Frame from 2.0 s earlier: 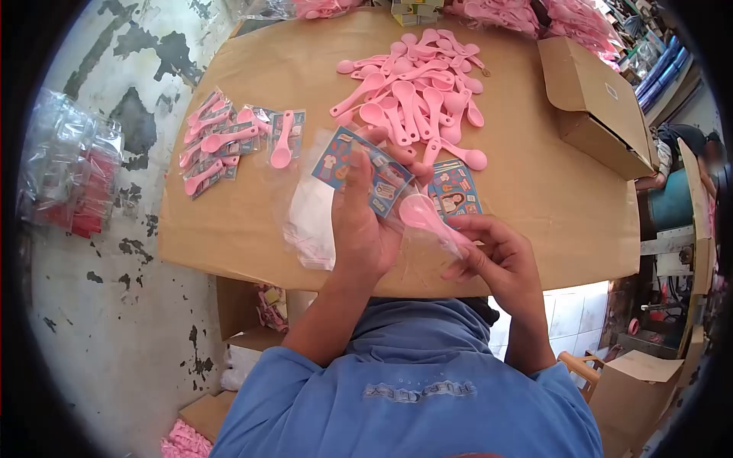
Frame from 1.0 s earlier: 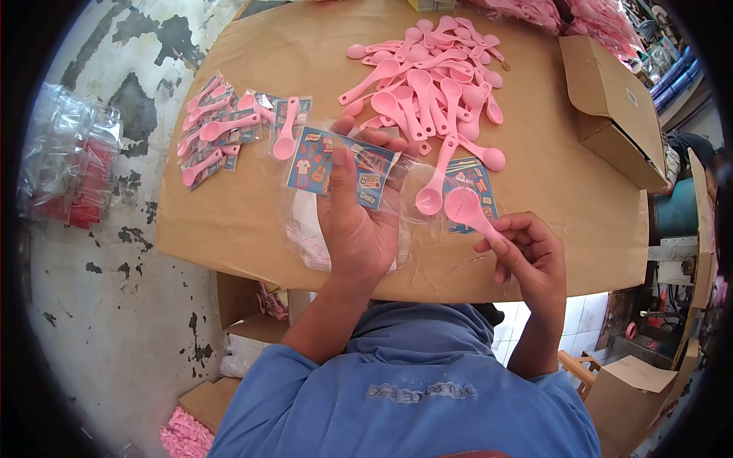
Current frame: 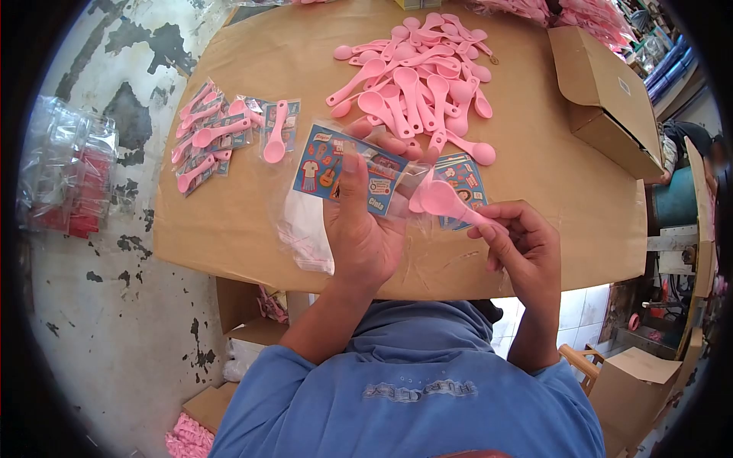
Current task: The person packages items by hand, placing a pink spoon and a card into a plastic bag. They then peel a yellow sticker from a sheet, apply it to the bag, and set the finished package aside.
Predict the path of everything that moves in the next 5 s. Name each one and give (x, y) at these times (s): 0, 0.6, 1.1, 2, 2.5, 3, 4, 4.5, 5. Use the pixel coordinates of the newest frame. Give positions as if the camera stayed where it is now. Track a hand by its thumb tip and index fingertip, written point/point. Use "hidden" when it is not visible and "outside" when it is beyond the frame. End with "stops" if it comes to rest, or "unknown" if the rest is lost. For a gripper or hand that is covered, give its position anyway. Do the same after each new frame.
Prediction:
pink plastic spoon: (460, 211) (447, 222) (439, 211) (424, 203) (420, 192) (370, 174) (396, 140) (408, 81) (405, 88)
clear plastic bag with blue and yellow card: (355, 174) (362, 174) (395, 185) (413, 197) (411, 194) (369, 179) (402, 166) (408, 97) (404, 107)
left hand: (341, 157)/(364, 125) (348, 156)/(369, 125) (376, 159)/(408, 138) (418, 179)/(440, 160) (414, 174)/(445, 164) (357, 152)/(385, 134) (365, 106)/(407, 99) (398, 65)/(403, 54) (410, 75)/(405, 50)
right hand: (489, 227)/(483, 214) (482, 232)/(474, 220) (476, 236)/(469, 214) (459, 254)/(469, 229) (444, 238)/(479, 194) (508, 222)/(506, 203) (422, 148)/(394, 139) (415, 80)/(405, 74) (434, 50)/(438, 38)

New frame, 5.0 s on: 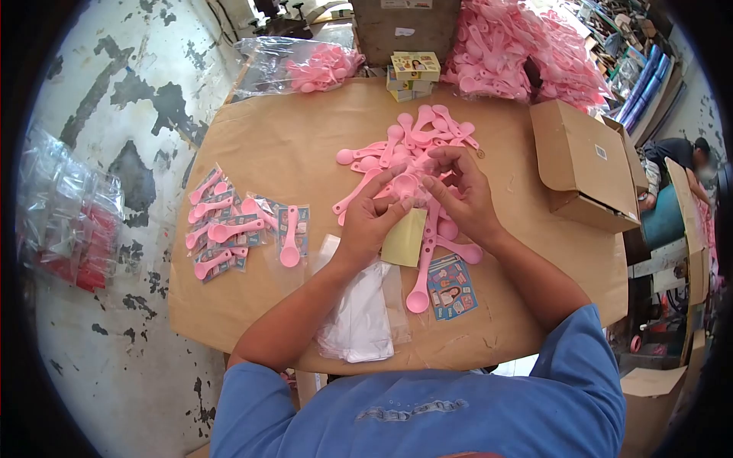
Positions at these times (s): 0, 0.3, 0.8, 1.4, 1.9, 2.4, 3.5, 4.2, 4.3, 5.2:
pink plastic spoon: (404, 212) (415, 223) (419, 226) (415, 219) (405, 221) (410, 233) (416, 229) (415, 232) (415, 230) (406, 207)
clear plastic bag with blue and yellow card: (404, 229) (412, 237) (416, 242) (411, 238) (401, 240) (405, 250) (410, 246) (409, 249) (409, 247) (407, 222)
left hand: (409, 201)/(404, 170) (419, 213)/(417, 176) (412, 214)/(412, 176) (416, 218)/(416, 183) (419, 213)/(415, 178) (419, 218)/(416, 178) (425, 225)/(424, 195) (423, 223)/(422, 183) (422, 224)/(422, 186) (386, 192)/(389, 179)
right hand: (429, 177)/(432, 161) (442, 183)/(446, 165) (446, 180)/(443, 162) (429, 189)/(436, 174) (435, 186)/(438, 173) (430, 188)/(431, 173) (465, 157)/(466, 153) (435, 186)/(438, 175) (439, 181)/(442, 173) (425, 187)/(421, 186)

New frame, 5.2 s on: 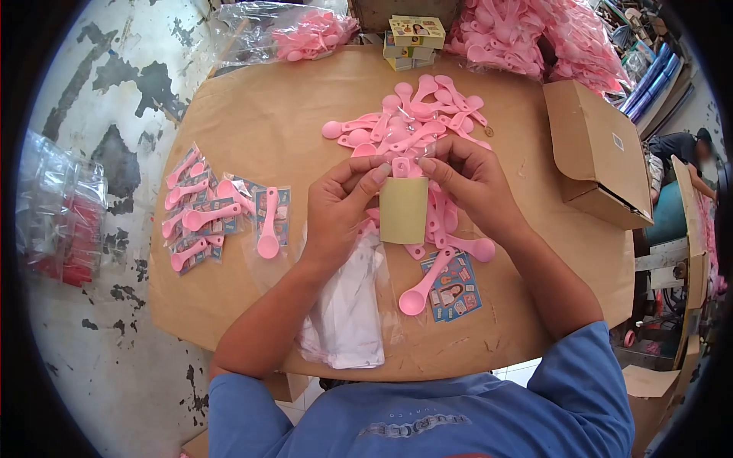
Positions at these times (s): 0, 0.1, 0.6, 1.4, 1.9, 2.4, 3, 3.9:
pink plastic spoon: (402, 189) (402, 190) (412, 212) (469, 108) (235, 129) stops
clear plastic bag with blue and yellow card: (403, 206) (403, 208) (413, 221) (469, 110) (235, 132) stops
clear plastic bag: hidden hidden hidden hidden hidden (319, 329) (332, 324) (341, 323)
left hand: (379, 173)/(383, 156) (381, 169)/(385, 154) (372, 182)/(385, 178) (308, 156)/(303, 126) (239, 226)/(307, 227) (247, 197)/(305, 206) (280, 240)/(355, 245) (224, 236)/(318, 250)
right hand: (428, 167)/(422, 166) (426, 165)/(420, 161) (438, 177)/(425, 178) (436, 125)/(454, 124) (319, 180)/(302, 176) (364, 220)/(363, 210) (361, 267)/(350, 267) (351, 287)/(337, 281)

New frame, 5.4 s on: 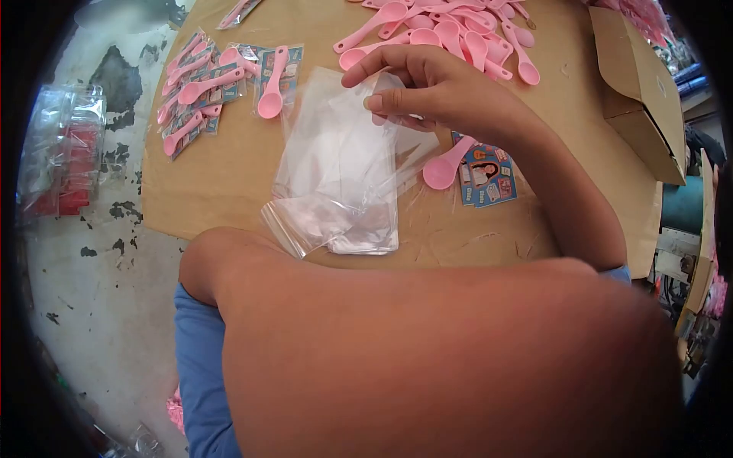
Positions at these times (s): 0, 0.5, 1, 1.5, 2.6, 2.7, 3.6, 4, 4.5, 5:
clear plastic bag: (334, 177) (351, 177) (385, 174) (379, 143) (288, 211) (285, 213) (363, 113) (490, 114) (475, 191) (508, 248)
left hand: outside/(521, 409) outside/(529, 401) outside/(534, 427) (510, 367)/(516, 343) outside/(510, 77) unknown
right hand: (369, 104)/(351, 85) (377, 108)/(356, 97) (380, 117)/(364, 104) (383, 101)/(357, 82) (287, 176)/(308, 163) (290, 171)/(307, 164) (393, 93)/(371, 67) (488, 79)/(474, 10) (493, 189)/(505, 142) (492, 237)/(518, 199)

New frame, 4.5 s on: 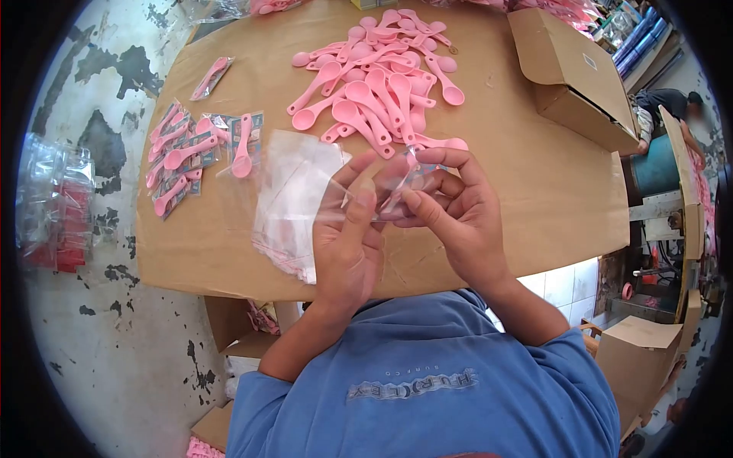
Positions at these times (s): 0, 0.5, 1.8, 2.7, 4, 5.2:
clear plastic bag: (378, 195) (406, 215) (340, 188) (434, 246) (425, 171) (366, 155)
blue illustrated card: (426, 177) (426, 177) (438, 175) (429, 179) (473, 153) (420, 161)
left hand: (362, 186)/(374, 153) (393, 222)/(406, 181) (330, 171)/(344, 157) (411, 287)/(419, 190) (454, 207)/(441, 161) (370, 151)/(382, 134)
right hand: (414, 197)/(420, 158) (420, 234)/(438, 199) (463, 161)/(466, 155) (472, 161)/(438, 169) (485, 156)/(482, 152) (429, 171)/(433, 148)

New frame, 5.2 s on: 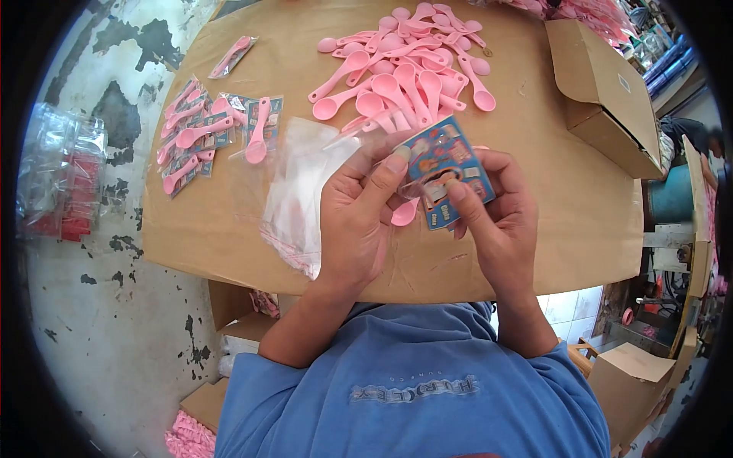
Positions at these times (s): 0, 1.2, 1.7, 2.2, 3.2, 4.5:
clear plastic bag: (389, 158) (405, 159) (386, 165) (326, 199) (298, 197) (321, 172)
blue illustrated card: (447, 172) (401, 162) (376, 157) (311, 189) (294, 184) (312, 161)
pink plastic spoon: hidden hidden hidden (445, 98) (336, 199) (309, 148)
left hand: (395, 155)/(408, 136) (387, 123)/(374, 66) (377, 126)/(390, 88) (262, 169)/(306, 119) (249, 165)/(297, 127) (308, 137)/(344, 106)
right hand: (456, 183)/(461, 158) (435, 183)/(441, 174) (426, 189)/(457, 163) (432, 127)/(446, 116) (391, 231)/(381, 193) (413, 220)/(407, 201)

